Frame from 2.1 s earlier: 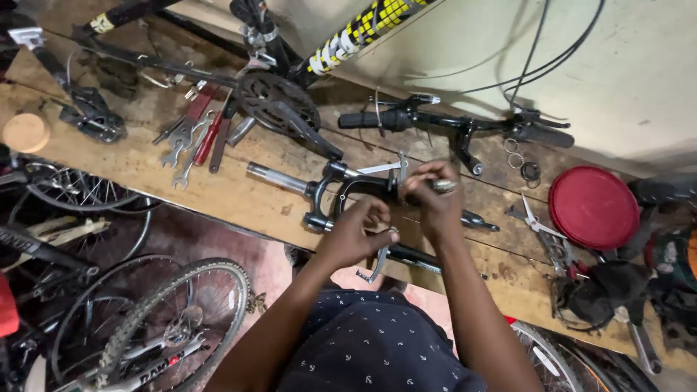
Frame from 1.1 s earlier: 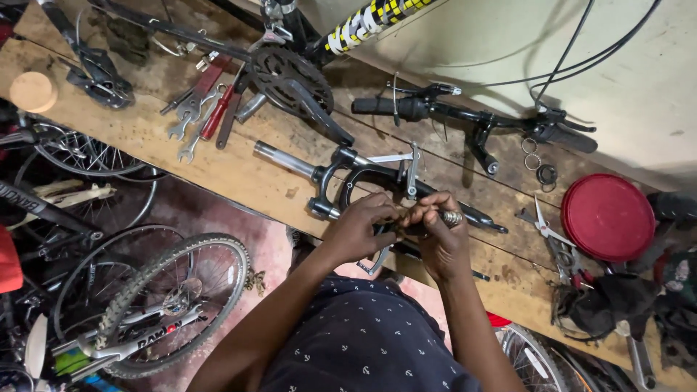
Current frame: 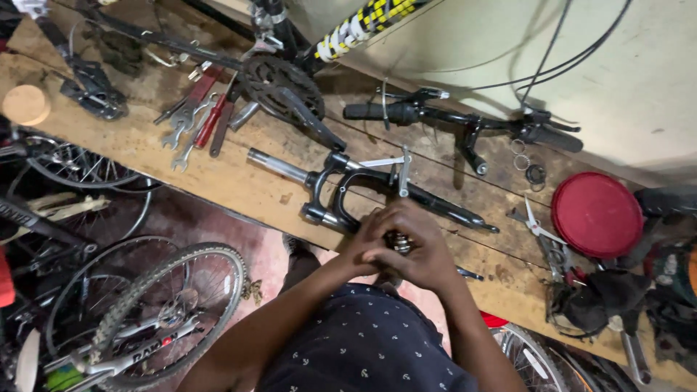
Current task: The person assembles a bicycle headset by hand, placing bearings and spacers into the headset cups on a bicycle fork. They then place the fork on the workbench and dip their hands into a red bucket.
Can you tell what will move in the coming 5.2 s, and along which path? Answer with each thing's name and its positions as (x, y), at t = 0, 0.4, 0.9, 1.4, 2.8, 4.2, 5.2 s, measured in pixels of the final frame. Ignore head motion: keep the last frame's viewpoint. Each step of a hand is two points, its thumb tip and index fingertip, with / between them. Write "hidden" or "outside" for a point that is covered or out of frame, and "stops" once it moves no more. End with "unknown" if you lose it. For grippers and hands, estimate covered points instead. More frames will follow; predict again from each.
folding hex key multi-tool: (399, 241) (402, 232) (409, 235) (419, 227) (411, 230) (409, 225) (413, 224)
left hand: (403, 265)/(411, 224) (402, 263)/(406, 223) (401, 266)/(417, 219) (415, 255)/(422, 231) (419, 254)/(421, 217) (417, 252)/(427, 215) (410, 253)/(418, 210)
right hand: (359, 257)/(373, 240) (368, 238)/(382, 227) (381, 238)/(394, 209) (396, 228)/(426, 222) (402, 248)/(406, 211) (406, 241)/(403, 212) (388, 227)/(400, 205)

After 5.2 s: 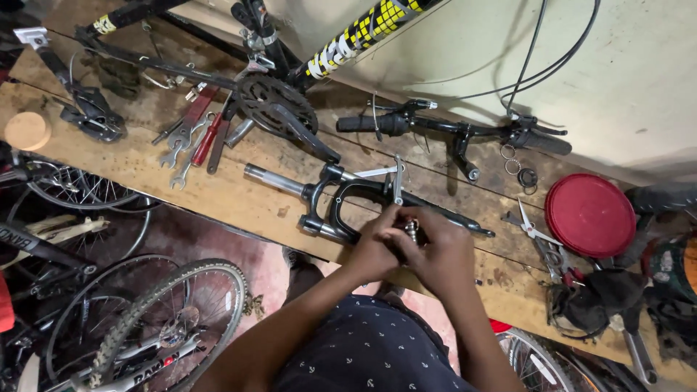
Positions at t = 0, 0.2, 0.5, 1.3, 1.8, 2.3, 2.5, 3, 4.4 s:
folding hex key multi-tool: (411, 230) (410, 235) (414, 231) (402, 237) (394, 237) stops
left hand: (410, 260)/(415, 216) (403, 257)/(415, 216) (403, 258)/(421, 221) (399, 268)/(408, 235) (424, 255)/(413, 238) stops
right hand: (386, 234)/(397, 212) (404, 252)/(400, 222) (398, 228)/(403, 209) (383, 246)/(396, 217) (448, 241)/(454, 244) (470, 249)/(465, 251) (471, 246)/(463, 244) (488, 238)/(470, 244) (475, 233)/(501, 224)

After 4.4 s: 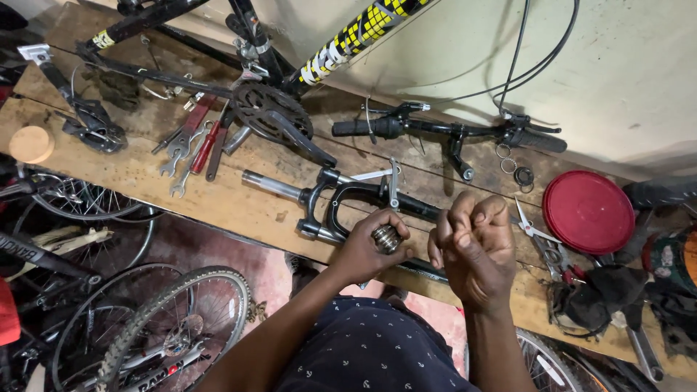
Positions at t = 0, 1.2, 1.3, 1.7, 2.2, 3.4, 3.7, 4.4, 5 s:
folding hex key multi-tool: (386, 238) (387, 239) (387, 237) (388, 234) (387, 234) (388, 235) (389, 235) (401, 237) (405, 235)
right hand: (459, 231)/(484, 222) (527, 252)/(499, 224) (579, 265)/(516, 213) (596, 277)/(516, 216) (580, 277)/(499, 217) (493, 256)/(509, 234) (481, 252)/(506, 232) (388, 262)/(389, 218) (388, 247)/(398, 223)

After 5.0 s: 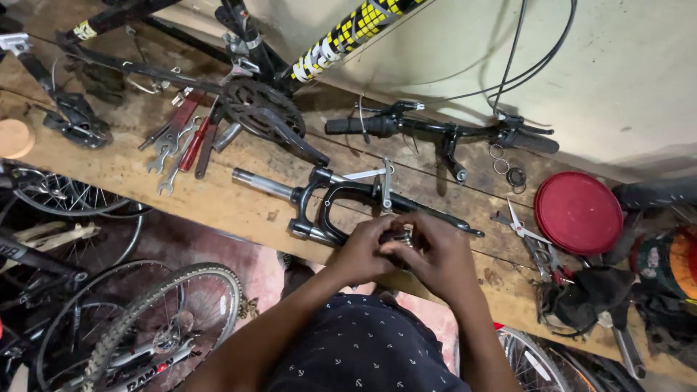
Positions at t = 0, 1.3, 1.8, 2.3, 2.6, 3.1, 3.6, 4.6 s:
folding hex key multi-tool: (400, 235) (384, 231) (392, 234) (396, 240) (391, 248) (391, 236) stops
left hand: (403, 265)/(409, 235) (399, 258)/(395, 218) (396, 267)/(400, 233) (382, 266)/(395, 240) (409, 268)/(414, 234) (405, 267)/(406, 225) (396, 266)/(404, 240) (392, 269)/(412, 221)
right hand: (382, 248)/(392, 224) (382, 251)/(389, 226) (368, 250)/(382, 214) (374, 240)/(383, 214) (383, 265)/(377, 234) (380, 257)/(384, 219) (379, 244)/(407, 246) (380, 252)/(384, 222)

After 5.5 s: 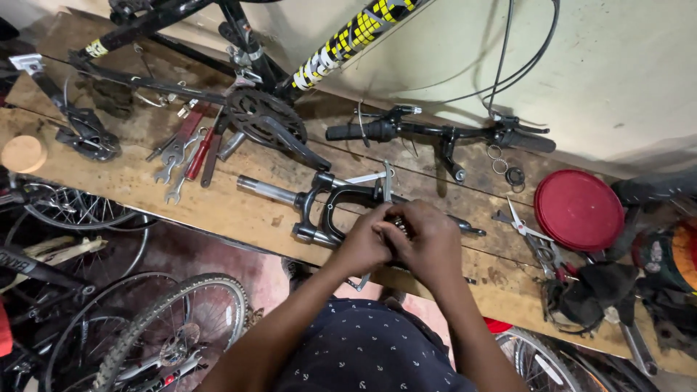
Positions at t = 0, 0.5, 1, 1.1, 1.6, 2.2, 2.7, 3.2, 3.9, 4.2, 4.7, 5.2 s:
folding hex key multi-tool: (399, 225) (395, 230) (385, 237) (385, 236) (396, 235) (389, 236) (377, 234) (395, 236) (393, 224) (393, 227) (393, 231) (423, 228)
silver V-brake arm: (363, 281) (365, 278) (365, 275) (366, 275) (361, 281) (360, 281) (359, 281) (365, 270) (360, 281) (364, 276) (367, 253) (369, 259)
left hand: (398, 250)/(406, 217) (399, 265)/(409, 223) (398, 259)/(421, 218) (393, 263)/(412, 224) (406, 250)/(404, 221) (395, 264)/(397, 228) (383, 261)/(398, 223) (400, 253)/(413, 229) (391, 261)/(392, 225) (389, 267)/(387, 217) (382, 279)/(382, 231) (370, 287)/(372, 233)
right hand: (380, 226)/(386, 212) (383, 243)/(384, 214) (387, 253)/(379, 226) (385, 248)/(381, 224) (385, 254)/(383, 214) (378, 247)/(384, 219) (368, 249)/(372, 223) (375, 267)/(372, 231) (376, 231)/(367, 222) (377, 202)/(369, 216) (413, 195)/(384, 202) (445, 207)/(409, 212)

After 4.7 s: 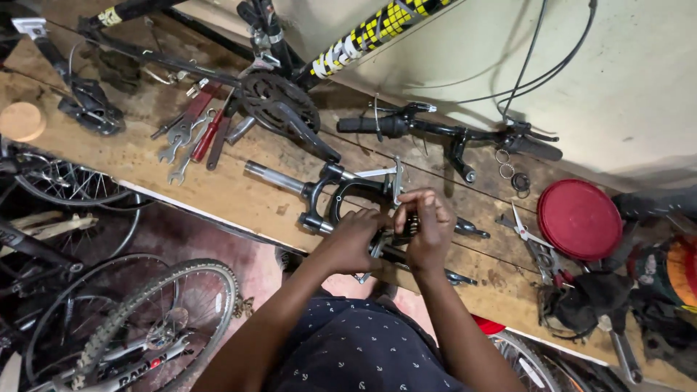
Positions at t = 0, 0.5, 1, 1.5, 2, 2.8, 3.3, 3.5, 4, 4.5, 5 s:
folding hex key multi-tool: (408, 226) (438, 226) (422, 250) (429, 248) (424, 246) (427, 247) (427, 242) (426, 244) (442, 241) (429, 247) (418, 246)
silver V-brake arm: (376, 247) (377, 254) (372, 243) (372, 249) (360, 229) (365, 228) (363, 238) (363, 226) (363, 236) (363, 243) (361, 243)
left hand: (390, 274)/(392, 226) (376, 281)/(381, 227) (353, 262)/(372, 229) (366, 276)/(360, 218) (343, 237)/(342, 187) (343, 223)/(336, 181) (340, 269)/(342, 188) (344, 224)/(338, 184) (343, 254)/(339, 191) (349, 280)/(346, 202) (348, 278)/(349, 203)
right hand: (432, 192)/(400, 197) (462, 206)/(425, 208) (411, 240)/(419, 243) (416, 235)/(422, 241) (411, 232)/(416, 238) (413, 231)/(419, 238) (414, 229)/(418, 236) (412, 231)/(418, 237) (420, 246)/(444, 216) (439, 233)/(440, 241) (437, 226)/(423, 226)

